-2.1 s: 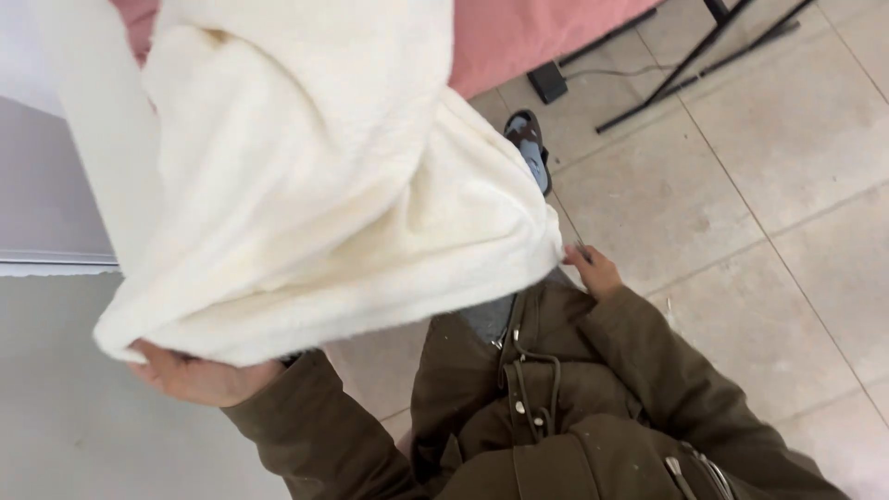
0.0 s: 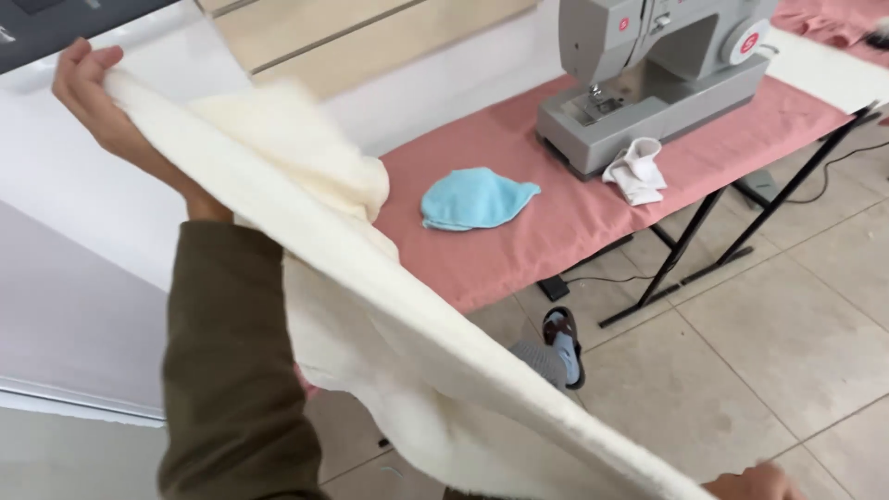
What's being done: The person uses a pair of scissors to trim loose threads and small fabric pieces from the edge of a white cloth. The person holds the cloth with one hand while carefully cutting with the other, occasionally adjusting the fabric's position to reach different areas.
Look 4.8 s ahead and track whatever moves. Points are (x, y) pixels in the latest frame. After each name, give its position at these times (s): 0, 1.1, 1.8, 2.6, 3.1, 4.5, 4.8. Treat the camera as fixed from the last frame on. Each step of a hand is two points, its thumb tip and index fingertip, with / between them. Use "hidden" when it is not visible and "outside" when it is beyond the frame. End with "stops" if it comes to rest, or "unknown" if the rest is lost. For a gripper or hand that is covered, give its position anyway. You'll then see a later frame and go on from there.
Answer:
white fleece cloth: (375, 306) (356, 293) (362, 291) (367, 300) (361, 301) (359, 291) (361, 290)
small dark-handled scissors: hidden (623, 427) (609, 453) (588, 468) (585, 460) (598, 453) (596, 450)
left hand: (119, 53)/(126, 35) (534, 422)/(556, 394) (552, 447)/(550, 434) (553, 453)/(556, 440) (555, 456)/(555, 443) (554, 441)/(555, 432) (557, 449)/(558, 439)

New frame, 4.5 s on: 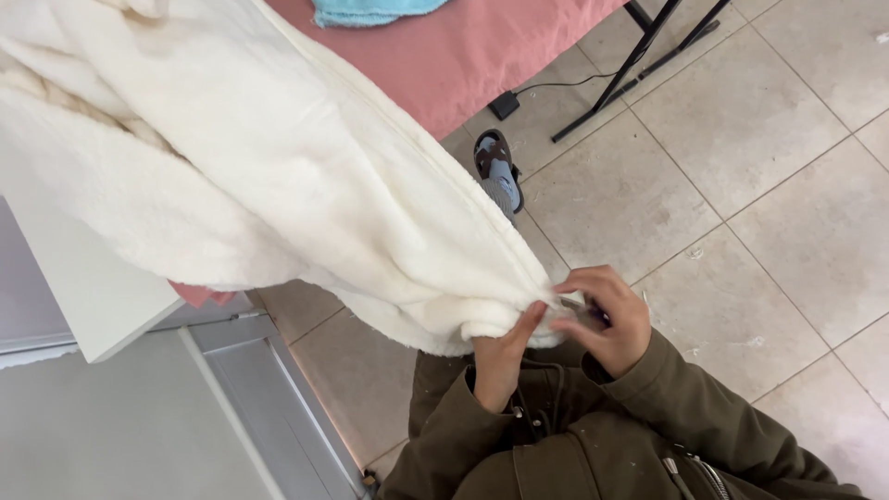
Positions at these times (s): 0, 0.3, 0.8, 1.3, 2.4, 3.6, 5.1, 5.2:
small dark-handled scissors: (586, 312) (585, 310) (603, 297) (582, 322) (587, 309) (590, 303) (600, 313) (591, 311)
left hand: (540, 307)/(539, 297) (543, 314)/(543, 304) (541, 317)/(542, 305) (542, 321)/(542, 310) stops
right hand: (566, 307)/(567, 287) (571, 307)/(557, 292) (586, 311)/(582, 283) (569, 334)/(571, 310) (570, 313)/(561, 296) (574, 307)/(563, 291) (567, 333)/(565, 311) (559, 330)/(559, 296)

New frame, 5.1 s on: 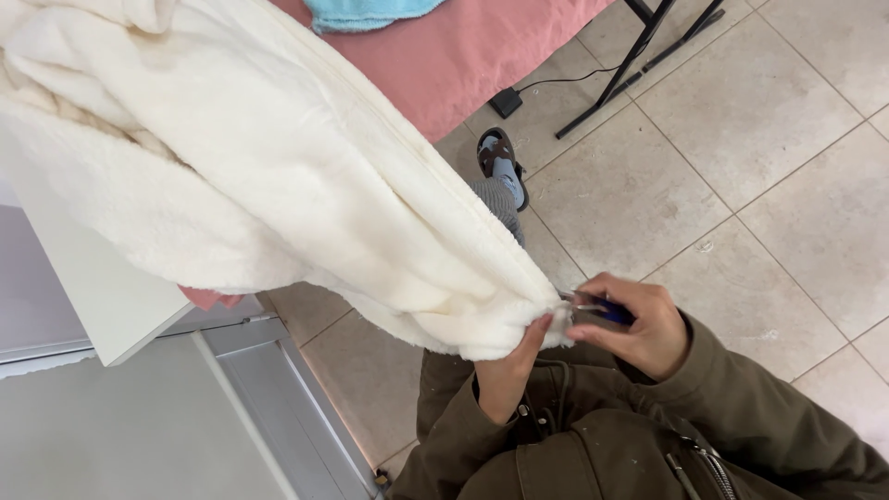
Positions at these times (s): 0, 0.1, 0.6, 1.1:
small dark-handled scissors: (601, 310) (592, 308) (611, 285) (602, 285)
right hand: (569, 331)/(567, 309) (561, 328)/(560, 295) (576, 284)/(572, 282) (587, 291)/(575, 288)

